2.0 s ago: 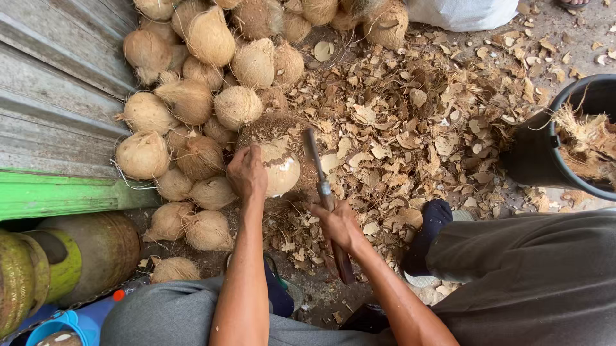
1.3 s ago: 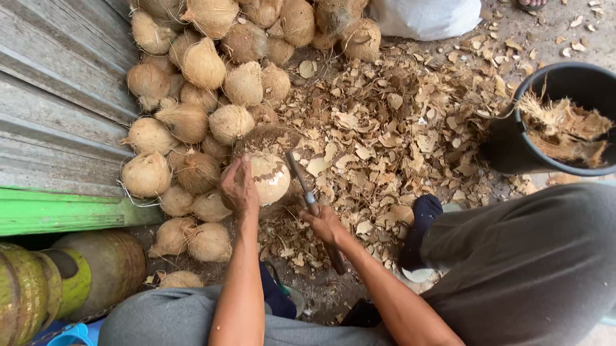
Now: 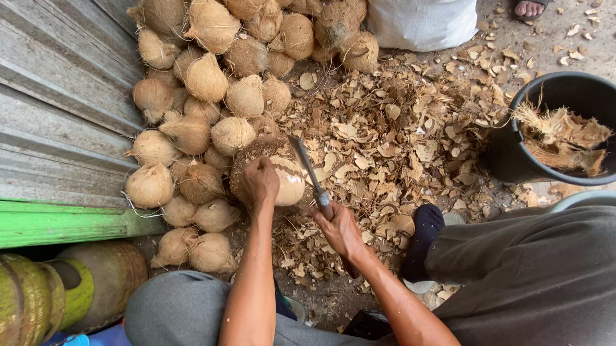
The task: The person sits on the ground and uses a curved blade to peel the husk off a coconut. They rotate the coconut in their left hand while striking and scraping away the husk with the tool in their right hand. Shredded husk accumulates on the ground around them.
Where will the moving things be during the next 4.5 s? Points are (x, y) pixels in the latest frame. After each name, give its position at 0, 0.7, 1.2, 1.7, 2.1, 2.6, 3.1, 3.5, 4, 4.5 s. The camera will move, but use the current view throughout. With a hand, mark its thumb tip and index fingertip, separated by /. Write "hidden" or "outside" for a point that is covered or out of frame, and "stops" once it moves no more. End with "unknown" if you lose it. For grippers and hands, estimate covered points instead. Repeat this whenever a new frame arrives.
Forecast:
partly shelled coconut: (281, 180) (284, 172) (282, 173) (268, 182) (267, 196) (273, 189) (270, 187) (264, 199) stops
wooden-handled machete: (322, 199) (333, 181) (322, 197) (314, 198) (315, 201) (312, 201) (318, 198) (312, 212) (306, 204) (307, 209)
left hand: (262, 160)/(270, 173) (266, 154)/(271, 170) (264, 156)/(273, 166) (253, 173)/(244, 170) (247, 175)/(245, 175) (254, 170)/(256, 169) (262, 175)/(250, 173) (252, 174)/(243, 174) (244, 177)/(243, 176) (246, 176)/(240, 178)
right hand: (314, 208)/(326, 222) (318, 202)/(326, 218) (313, 208)/(319, 219) (308, 219)/(314, 218) (305, 212)/(314, 221) (303, 215)/(317, 228) (313, 221)/(317, 219) (306, 224)/(308, 224) (297, 219)/(306, 229) (303, 217)/(306, 227)

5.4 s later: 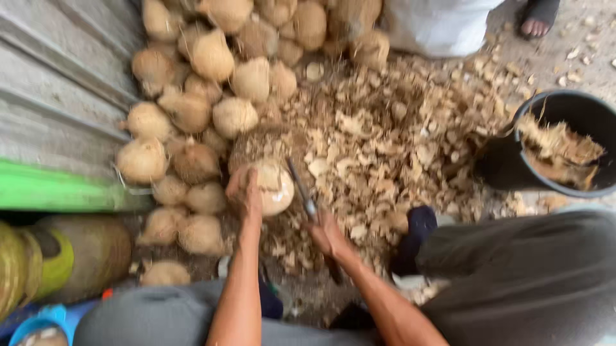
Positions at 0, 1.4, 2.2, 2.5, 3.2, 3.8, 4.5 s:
wooden-handled machete: (311, 209) (314, 196) (316, 188) (309, 209) (317, 203) (309, 205) (309, 207)
left hand: (255, 167)/(249, 166) (248, 172)/(242, 172) (243, 172)/(240, 169) (242, 176)/(237, 174) (255, 175)/(242, 173) (244, 177)/(236, 180) (243, 173)/(248, 166)

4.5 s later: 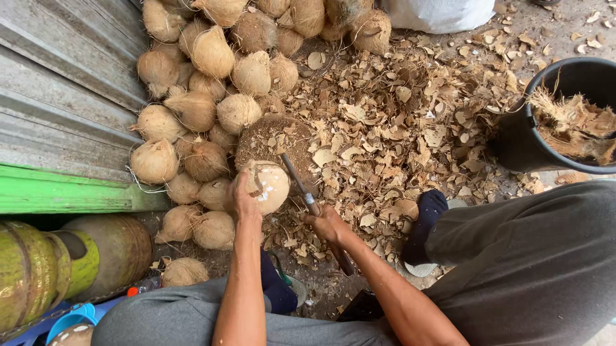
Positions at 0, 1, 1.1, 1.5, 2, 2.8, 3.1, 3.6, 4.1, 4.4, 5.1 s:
partly shelled coconut: (265, 187) (267, 178) (267, 185) (262, 188) (258, 181) (262, 185) (265, 190) (265, 187) (268, 185) (270, 179) (273, 173)
wooden-handled machete: (310, 202) (320, 189) (317, 191) (311, 201) (306, 198) (312, 195) (310, 202) (313, 196) (320, 202) (322, 181) (322, 178)
left hand: (243, 172)/(248, 164) (250, 162)/(252, 172) (250, 163)/(253, 169) (243, 167)/(252, 169) (234, 167)/(250, 168) (242, 173)/(242, 181) (246, 173)/(242, 173) (269, 172)/(246, 168) (255, 163)/(240, 159) (249, 154)/(252, 157) (253, 147)/(261, 160)
right hand: (303, 218)/(310, 221) (312, 203)/(314, 198) (307, 200)/(315, 202) (305, 211)/(316, 218) (300, 206)/(307, 218) (303, 210)/(312, 219) (305, 208)/(313, 219) (312, 215)/(316, 218) (312, 216)/(318, 215) (312, 197)/(323, 207) (307, 196)/(310, 205)

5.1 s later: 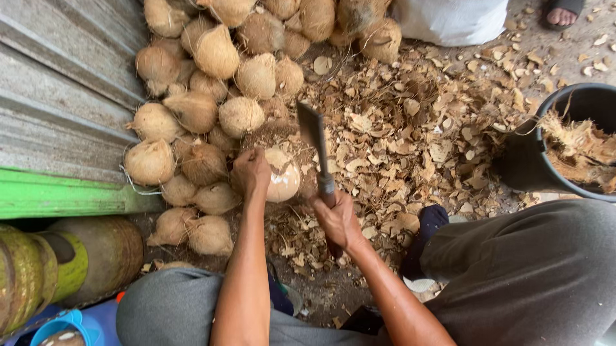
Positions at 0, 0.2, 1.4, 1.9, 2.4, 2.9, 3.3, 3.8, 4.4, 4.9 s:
partly shelled coconut: (276, 176) (274, 173) (269, 181) (270, 180) (273, 187) (271, 179) (269, 177) (269, 184) (271, 180) (263, 188)
wooden-handled machete: (326, 183) (312, 195) (319, 187) (312, 196) (315, 206) (309, 193) (306, 193) (315, 200) (317, 198) (314, 202)
left hand: (257, 149)/(264, 162) (256, 148)/(261, 153) (248, 164)/(254, 160) (253, 157)/(257, 160) (255, 154)/(254, 155) (254, 156)/(259, 160) (252, 155)/(257, 156) (255, 159)/(253, 158) (263, 162)/(257, 159) (249, 170)/(240, 170)
right hand: (311, 201)/(313, 210) (307, 201)/(312, 212) (311, 209)/(313, 214) (302, 200)/(313, 215) (303, 205)/(311, 216) (300, 205)/(305, 214) (304, 208)/(312, 217) (303, 218)/(314, 214) (308, 215)/(319, 227) (306, 218)/(310, 220)

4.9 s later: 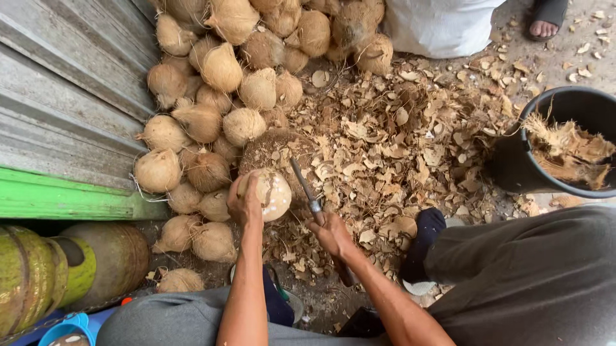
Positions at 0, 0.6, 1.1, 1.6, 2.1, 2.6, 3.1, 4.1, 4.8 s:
partly shelled coconut: (266, 194) (266, 191) (263, 201) (269, 188) (273, 182) (275, 181) (275, 181) (276, 185) (271, 198)
wooden-handled machete: (316, 208) (314, 212) (325, 201) (342, 189) (321, 191) (312, 195) (306, 197) (312, 201) (311, 215)
left hand: (253, 176)/(244, 176) (251, 178)/(235, 185) (248, 189)/(236, 183) (250, 169)/(250, 170) (254, 157)/(260, 169) (259, 151)/(262, 163) (258, 152)/(262, 165) (258, 161)/(262, 171) (257, 177)/(248, 177)
right hand: (308, 222)/(312, 225) (310, 225)/(317, 230) (312, 216)/(318, 221) (332, 202)/(337, 211) (307, 210)/(312, 219) (306, 203)/(314, 214) (304, 204)/(308, 213) (309, 209)/(315, 220) (299, 223)/(311, 231)

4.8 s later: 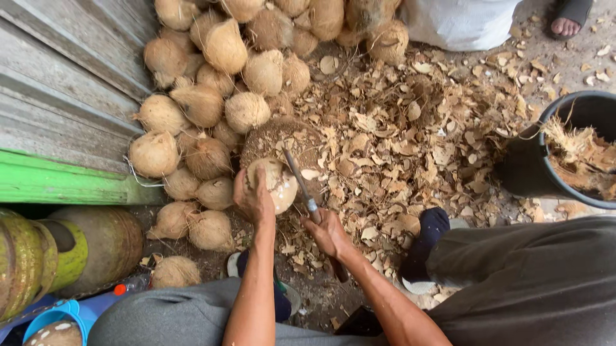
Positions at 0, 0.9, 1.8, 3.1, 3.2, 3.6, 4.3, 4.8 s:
wooden-handled machete: (312, 207) (320, 197) (319, 193) (315, 199) (314, 198) (323, 189) (323, 195) (314, 202)
left hand: (258, 165)/(248, 164) (263, 176)/(254, 169) (260, 159)/(253, 164) (249, 159)/(251, 163) (254, 160)/(251, 165) (253, 160)/(252, 164) (249, 171)/(239, 176) (261, 170)/(231, 173)
right hand: (299, 214)/(311, 222) (307, 212)/(314, 218) (309, 210)/(311, 214) (303, 207)/(308, 212) (299, 214)/(306, 217) (305, 202)/(313, 213) (309, 211)/(313, 216) (311, 216)/(314, 219)

